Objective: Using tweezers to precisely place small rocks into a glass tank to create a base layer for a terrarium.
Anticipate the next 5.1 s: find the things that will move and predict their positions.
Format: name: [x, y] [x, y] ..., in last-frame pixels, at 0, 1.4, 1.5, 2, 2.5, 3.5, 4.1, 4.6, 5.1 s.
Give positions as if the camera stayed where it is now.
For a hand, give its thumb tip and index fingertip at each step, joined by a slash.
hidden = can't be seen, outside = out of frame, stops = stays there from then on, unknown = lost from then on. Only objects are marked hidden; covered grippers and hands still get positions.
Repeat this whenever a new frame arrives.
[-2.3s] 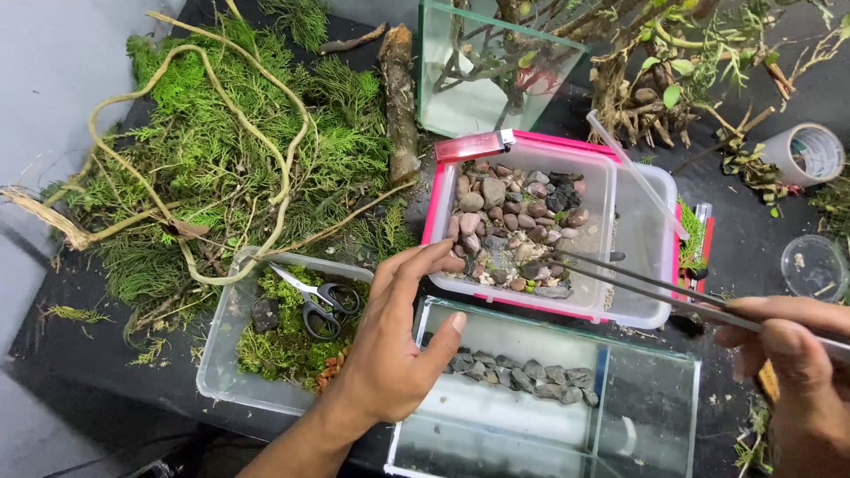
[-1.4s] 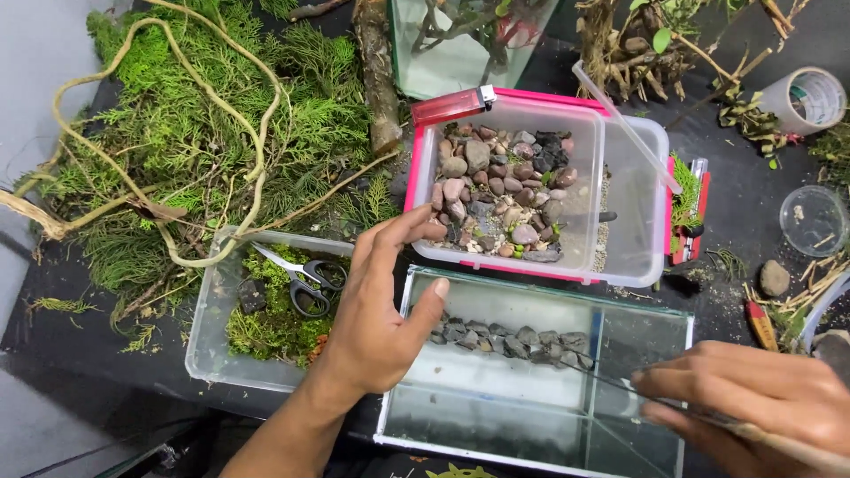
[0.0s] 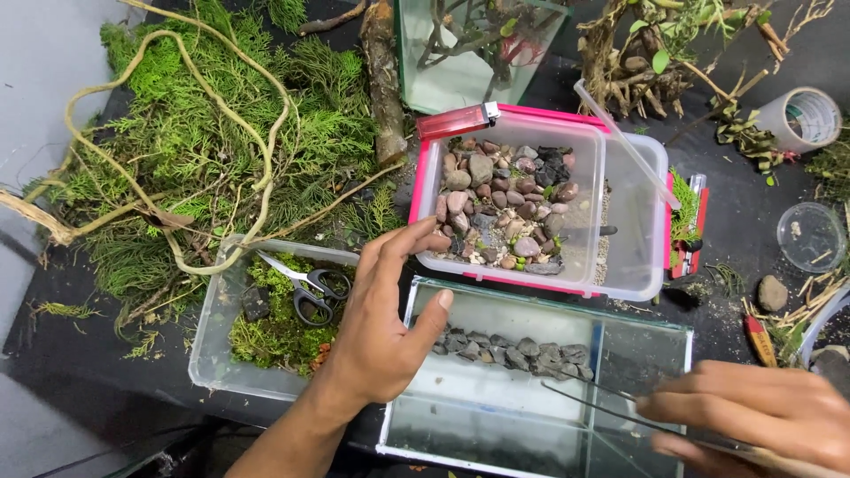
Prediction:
long metal tweezers: [697, 436] [709, 265] [717, 284] [710, 254] [754, 399] [728, 427] [737, 407] [740, 409] [731, 287]
elongated gray rock: [545, 268] [545, 268] [545, 268] [548, 252] [594, 371] [581, 352] stops
right hand: [649, 441]/[641, 412] [743, 269]/[711, 253] [763, 296]/[724, 275] [787, 246]/[745, 254] [760, 373]/[726, 336] [667, 426]/[658, 407] [716, 414]/[688, 388] [709, 417]/[681, 387] [804, 332]/[791, 331]

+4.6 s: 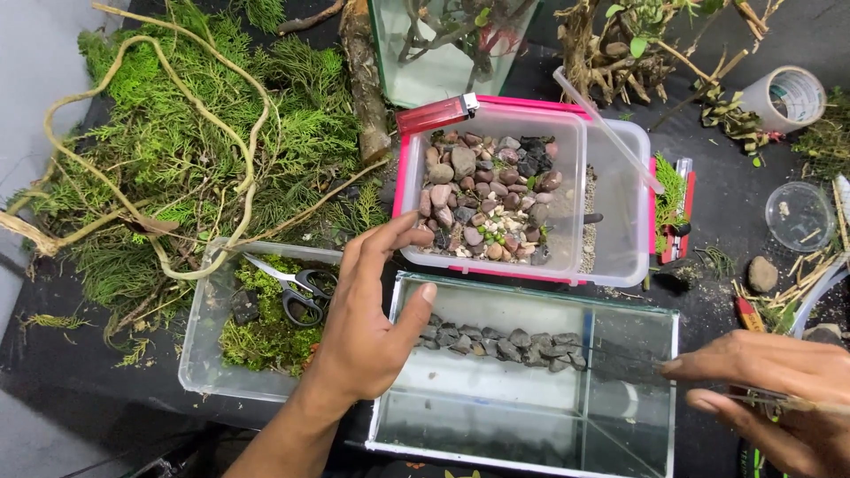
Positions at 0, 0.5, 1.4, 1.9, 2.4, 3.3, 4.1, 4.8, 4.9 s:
long metal tweezers: [724, 388] [714, 268] [713, 249] [718, 248] [667, 254] [668, 209] [676, 219] [688, 204] [713, 216]
small dark gray rock: hidden hidden hidden hidden hidden [487, 204] [487, 204] [491, 204] [523, 200]
right hand: [694, 398]/[666, 369] [787, 309]/[774, 308] [753, 234]/[725, 240] [778, 233]/[742, 240] [596, 248]/[586, 229] [628, 203]/[616, 197] [632, 216]/[617, 203] [741, 191]/[705, 189] [815, 214]/[760, 199]

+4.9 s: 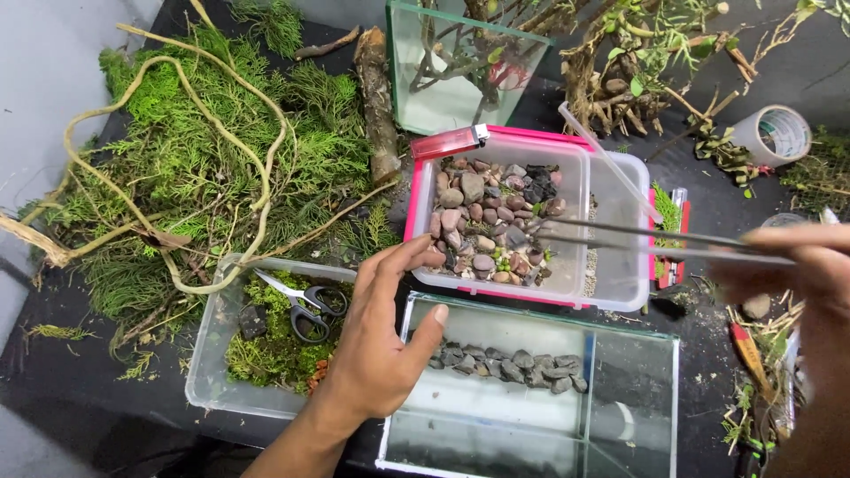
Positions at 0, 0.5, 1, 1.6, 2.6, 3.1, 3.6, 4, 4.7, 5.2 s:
long metal tweezers: [711, 247] [752, 419] [742, 418] [742, 418] [735, 401] [706, 402] [701, 410] [712, 397] [512, 387] [519, 380]
small dark gray rock: [531, 226] [595, 370] [586, 381] [583, 379] [580, 371] stops
right hand: [805, 250]/[754, 233] [736, 431]/[704, 393] [700, 432]/[680, 401] [710, 434]/[682, 396] [699, 411]/[677, 379] [659, 410]/[649, 383] [656, 417]/[645, 395] [665, 406]/[645, 371] [466, 388]/[463, 365] [474, 383]/[467, 362]

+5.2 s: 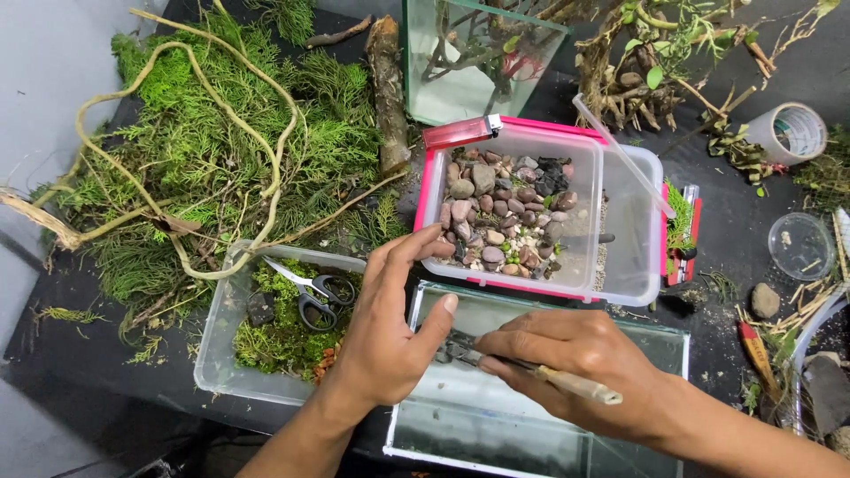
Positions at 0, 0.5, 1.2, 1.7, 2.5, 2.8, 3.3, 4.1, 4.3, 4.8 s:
long metal tweezers: [529, 368] [564, 373] [536, 383] [710, 359] [721, 433] [714, 425] [703, 401] [696, 398] [699, 403] [685, 398]
right hand: [483, 369]/[476, 349] [503, 376]/[494, 357] [488, 397]/[477, 375] [702, 355]/[666, 342] [675, 442]/[663, 431] [673, 431]/[656, 422] [663, 403]/[646, 404] [653, 406]/[639, 404] [654, 407]/[641, 412] [639, 404]/[627, 403]

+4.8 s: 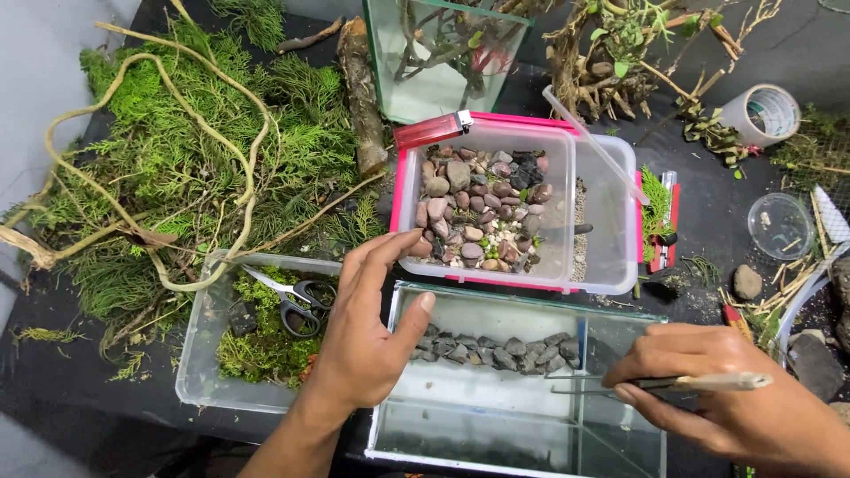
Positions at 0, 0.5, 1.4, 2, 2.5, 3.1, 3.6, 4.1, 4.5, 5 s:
long metal tweezers: [660, 384] [619, 416] [573, 375] [507, 370] [508, 371] [506, 369] [530, 362] [532, 364] [513, 366] [504, 392]
right hand: [616, 393]/[606, 392] [564, 437]/[545, 404] [501, 373]/[494, 353] [470, 367]/[471, 357] [468, 367]/[470, 358] [469, 366]/[473, 358] [491, 359]/[494, 355] [493, 362]/[493, 356] [475, 371]/[477, 358] [467, 400]/[472, 392]

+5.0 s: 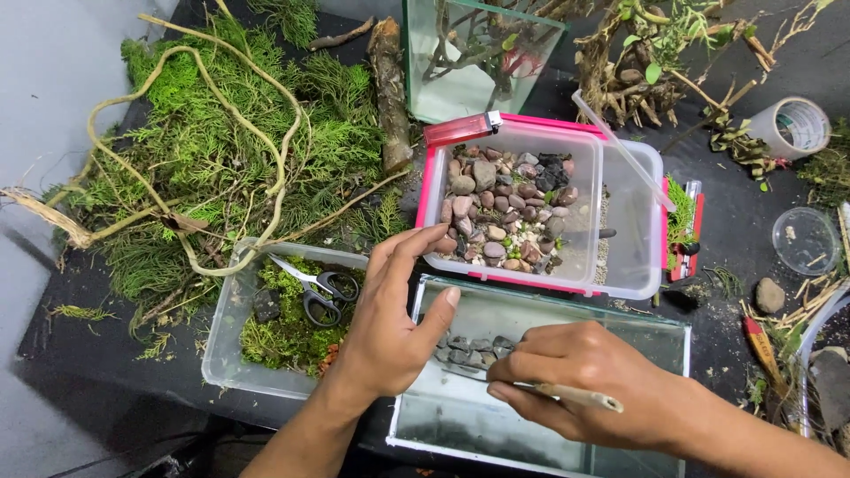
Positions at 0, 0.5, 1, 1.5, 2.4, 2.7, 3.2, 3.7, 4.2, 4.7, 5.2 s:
long metal tweezers: [529, 386] [535, 384] [549, 388] [549, 382] [619, 366] [611, 366] [602, 378] [623, 374] [631, 373] [692, 389] [675, 390]
right hand: [492, 392]/[496, 385] [496, 391]/[496, 380] [510, 393]/[515, 387] [509, 389]/[515, 383] [575, 374]/[571, 357] [568, 377]/[563, 359] [561, 384]/[557, 370] [584, 382]/[583, 367] [592, 378]/[584, 362] [654, 400]/[647, 397] [642, 402]/[635, 398]

